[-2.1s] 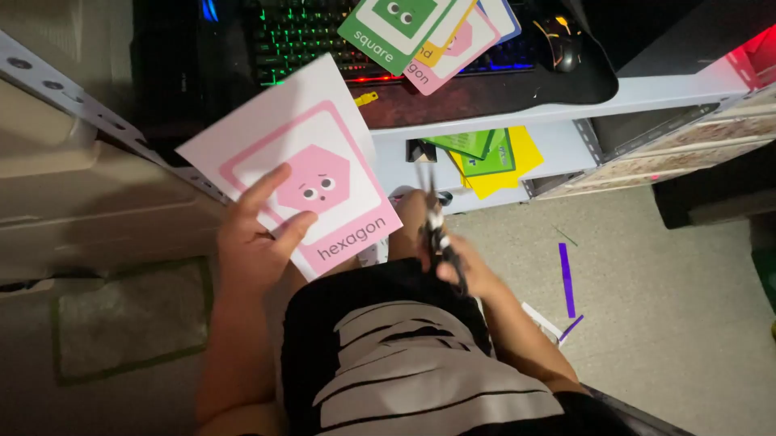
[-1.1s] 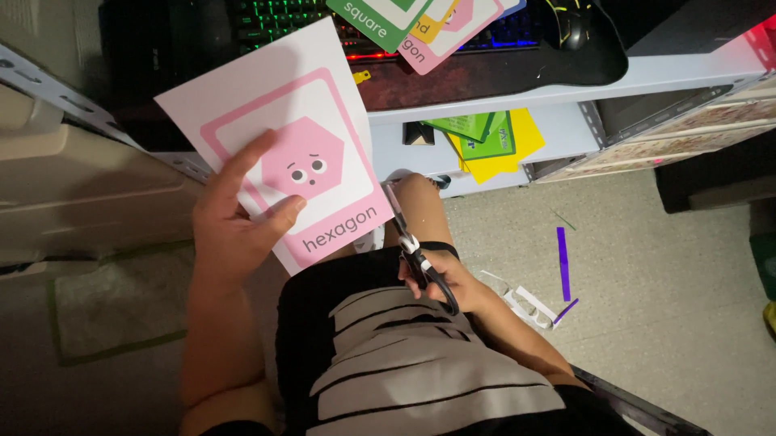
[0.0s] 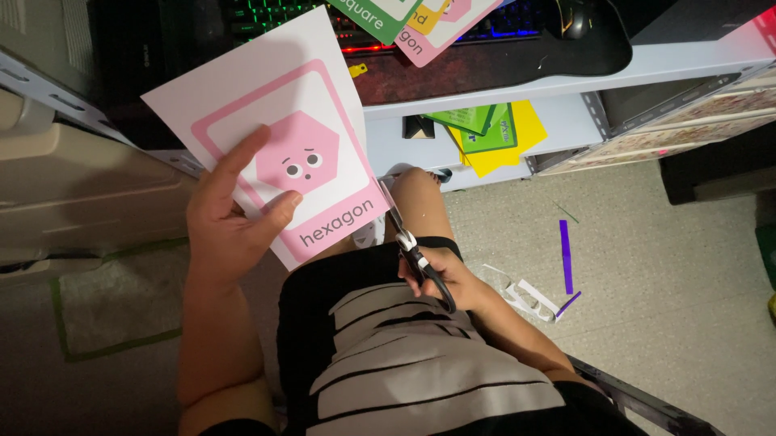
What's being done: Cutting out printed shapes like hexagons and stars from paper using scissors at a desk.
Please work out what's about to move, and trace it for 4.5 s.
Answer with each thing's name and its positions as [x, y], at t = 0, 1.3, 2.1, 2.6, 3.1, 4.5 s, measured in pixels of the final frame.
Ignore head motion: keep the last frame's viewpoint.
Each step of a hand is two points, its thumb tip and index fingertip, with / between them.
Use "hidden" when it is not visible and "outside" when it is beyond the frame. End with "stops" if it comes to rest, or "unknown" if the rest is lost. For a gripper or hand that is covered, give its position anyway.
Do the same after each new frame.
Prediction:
left hand: [297, 196]/[258, 136] [300, 196]/[262, 136] [317, 200]/[285, 141] [323, 196]/[292, 134] [332, 203]/[306, 139] [326, 207]/[301, 149]
right hand: [425, 289]/[407, 283] [417, 285]/[406, 284] [418, 282]/[404, 280] [417, 280]/[409, 280] [425, 282]/[412, 283] [416, 275]/[403, 270]

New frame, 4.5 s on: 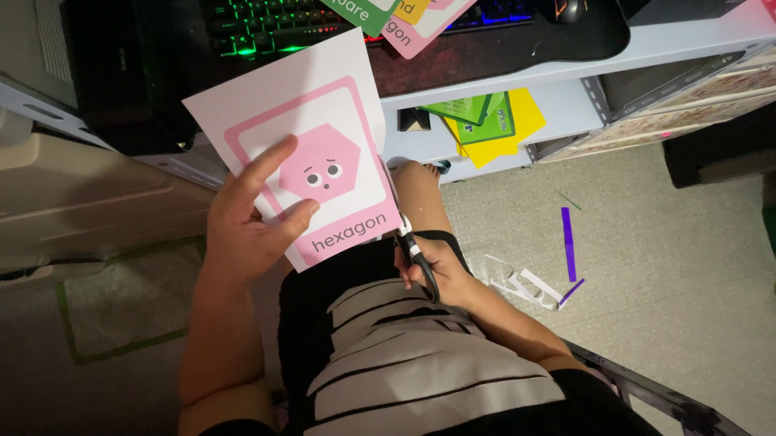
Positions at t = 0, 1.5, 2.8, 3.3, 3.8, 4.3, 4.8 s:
left hand: [314, 207]/[284, 149] [332, 224]/[312, 165] [336, 225]/[317, 165] [341, 231]/[327, 170] [340, 232]/[327, 170] [348, 248]/[342, 184] [347, 244]/[340, 183]
right hand: [410, 272]/[398, 267] [410, 267]/[400, 270] [410, 266]/[396, 262] [413, 266]/[400, 265] [403, 264]/[402, 268] [399, 262]/[398, 245] [405, 253]/[392, 222]

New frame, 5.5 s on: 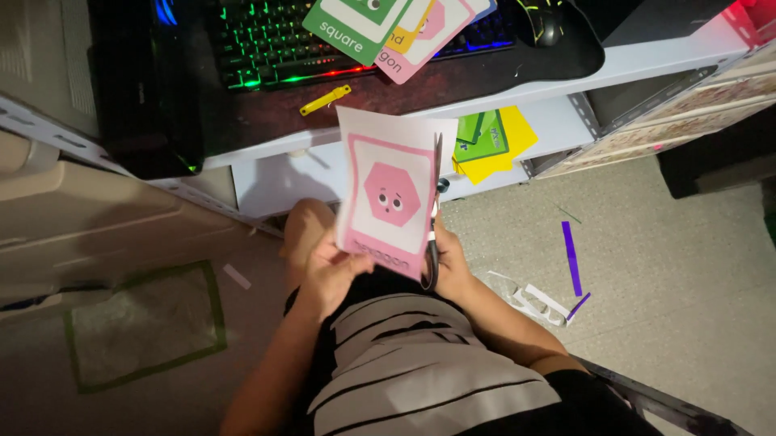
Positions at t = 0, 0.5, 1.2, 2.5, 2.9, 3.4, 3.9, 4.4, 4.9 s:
left hand: [370, 260]/[359, 228] [349, 234]/[283, 194] [334, 236]/[303, 205] [297, 235]/[271, 197] [297, 238]/[273, 199] [294, 239]/[270, 200] [293, 240]/[272, 202] [295, 237]/[272, 198] [295, 235]/[274, 196]
right hand: [401, 257]/[400, 226] [396, 261]/[396, 257] [391, 268]/[390, 260] [419, 277]/[409, 272] [419, 277]/[412, 272] [422, 272]/[414, 273] [422, 271]/[415, 273] stops

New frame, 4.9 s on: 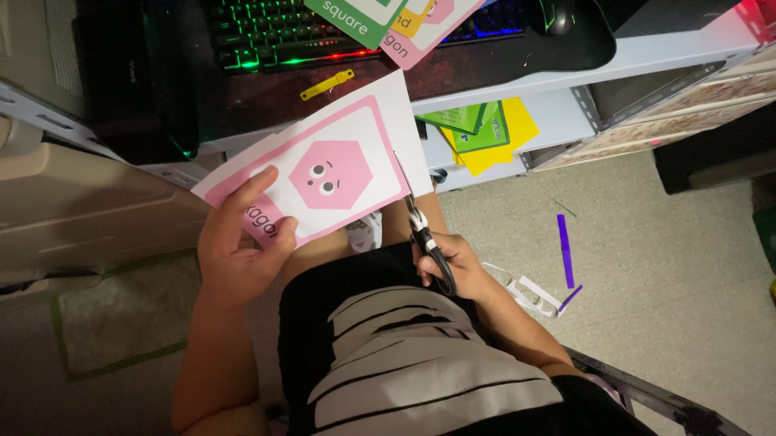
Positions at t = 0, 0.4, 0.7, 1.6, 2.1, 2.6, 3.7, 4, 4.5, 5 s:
left hand: [295, 223]/[273, 181] [308, 231]/[289, 189] [306, 232]/[288, 191] [321, 247]/[310, 206] [321, 246]/[310, 201] [318, 249]/[296, 203] [312, 238]/[252, 207] [321, 242]/[267, 209] [322, 275]/[327, 235] [312, 236]/[310, 223]
right hand: [419, 258]/[419, 268] [421, 256]/[415, 262] [418, 256]/[415, 262] [425, 250]/[417, 253] [420, 247]/[416, 252] [426, 237]/[421, 246] [404, 267]/[387, 249] [403, 263]/[386, 243] [427, 216]/[426, 194] [400, 236]/[407, 218]

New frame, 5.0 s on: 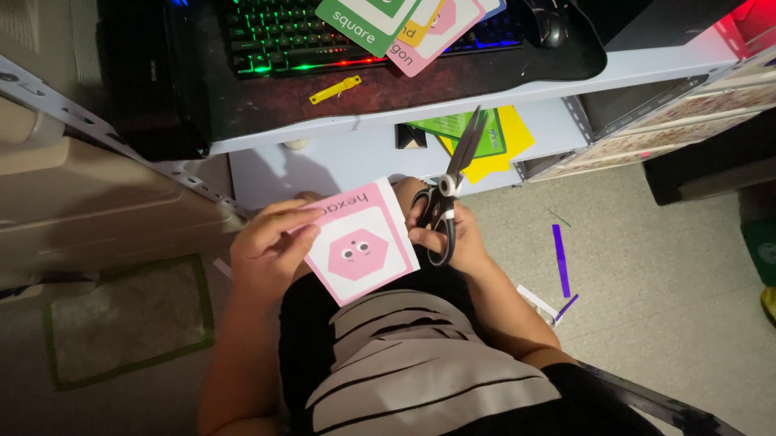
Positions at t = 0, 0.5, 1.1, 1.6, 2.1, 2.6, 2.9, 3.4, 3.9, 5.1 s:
left hand: [322, 231]/[321, 217] [373, 239]/[359, 211] [317, 202]/[293, 173] [318, 203]/[299, 173] [319, 203]/[300, 173] [322, 201]/[303, 173] [322, 200]/[302, 172] [320, 202]/[300, 173] [321, 203]/[300, 174] [332, 207]/[317, 175]
right hand: [405, 233]/[413, 216] [405, 218]/[418, 207] [404, 292]/[394, 272] [403, 288]/[400, 278] [404, 283]/[398, 275] [403, 282]/[399, 276] [404, 280]/[402, 280] [404, 277]/[402, 283] [404, 277]/[401, 282] [400, 272]/[401, 280]

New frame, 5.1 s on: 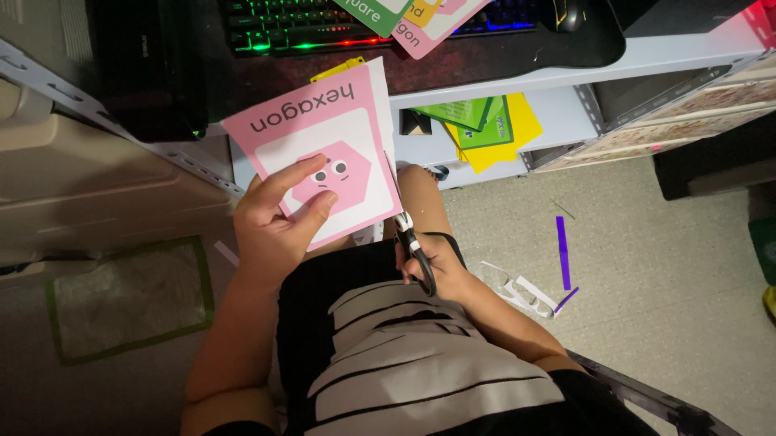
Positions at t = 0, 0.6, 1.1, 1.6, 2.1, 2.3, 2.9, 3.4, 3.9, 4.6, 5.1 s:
left hand: [335, 195]/[319, 162] [342, 203]/[328, 167] [343, 199]/[321, 158] [351, 212]/[332, 168] [357, 220]/[339, 179] [357, 221]/[340, 178] [368, 229]/[354, 187] [372, 232]/[358, 191] [370, 233]/[359, 195] [363, 268]/[373, 214] [358, 280]/[356, 213]
right hand: [403, 264]/[404, 272] [407, 258]/[399, 260] [390, 257]/[395, 263] [396, 259]/[397, 262] [404, 255]/[400, 258] [403, 255]/[400, 259] [409, 252]/[394, 222] [410, 243]/[392, 212] [410, 238]/[393, 213] [418, 214]/[433, 197] [428, 204]/[449, 190]

